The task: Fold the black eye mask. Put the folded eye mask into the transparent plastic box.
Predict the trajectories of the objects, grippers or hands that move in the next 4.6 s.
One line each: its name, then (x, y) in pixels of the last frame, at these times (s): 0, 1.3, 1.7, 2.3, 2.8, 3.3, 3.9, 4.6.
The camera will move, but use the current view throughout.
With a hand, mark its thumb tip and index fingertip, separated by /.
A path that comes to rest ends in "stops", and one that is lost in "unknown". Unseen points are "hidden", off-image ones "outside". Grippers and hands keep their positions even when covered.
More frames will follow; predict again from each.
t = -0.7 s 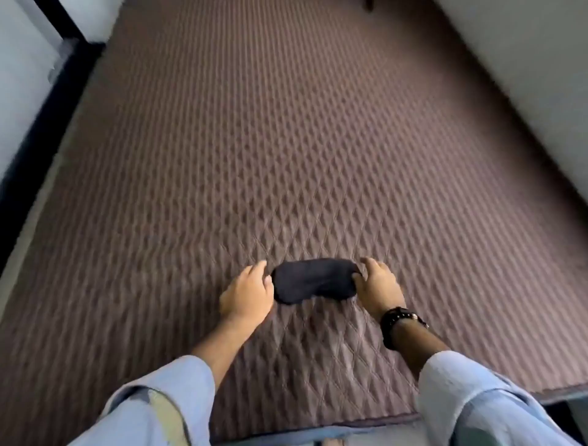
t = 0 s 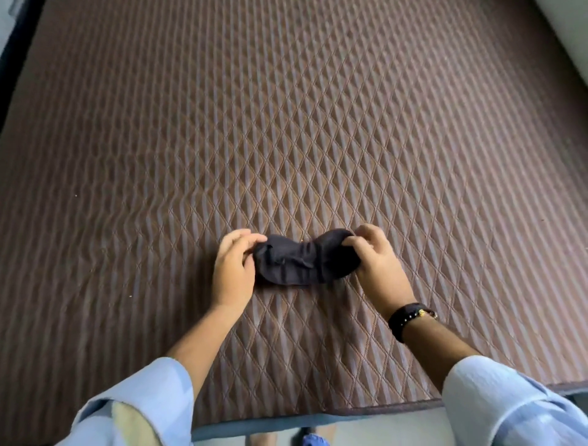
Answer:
black eye mask: (305, 260) (335, 266) (386, 277) hidden hidden hidden hidden hidden
left hand: (243, 260)/(261, 243) (325, 277)/(329, 264) (368, 272)/(366, 276) unknown
right hand: (345, 255)/(342, 240) (346, 252)/(356, 254) (397, 288)/(391, 286) unknown

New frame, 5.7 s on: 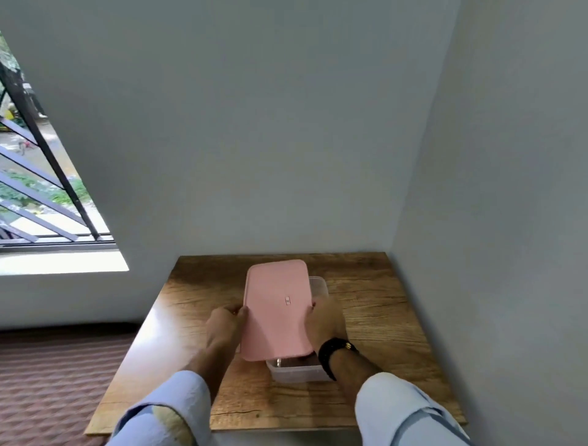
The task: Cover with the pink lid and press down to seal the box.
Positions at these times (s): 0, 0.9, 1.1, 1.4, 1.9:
pink plastic lid: (277, 309) (305, 321) stops
left hand: (246, 306)/(251, 307) (282, 301)/(277, 310) (277, 315)/(272, 297) (279, 315)/(273, 295) (275, 298)/(274, 274)
right hand: (315, 304)/(308, 308) (335, 315)/(335, 311) (331, 299)/(332, 301) (329, 301)/(334, 282) (328, 302)/(335, 283)

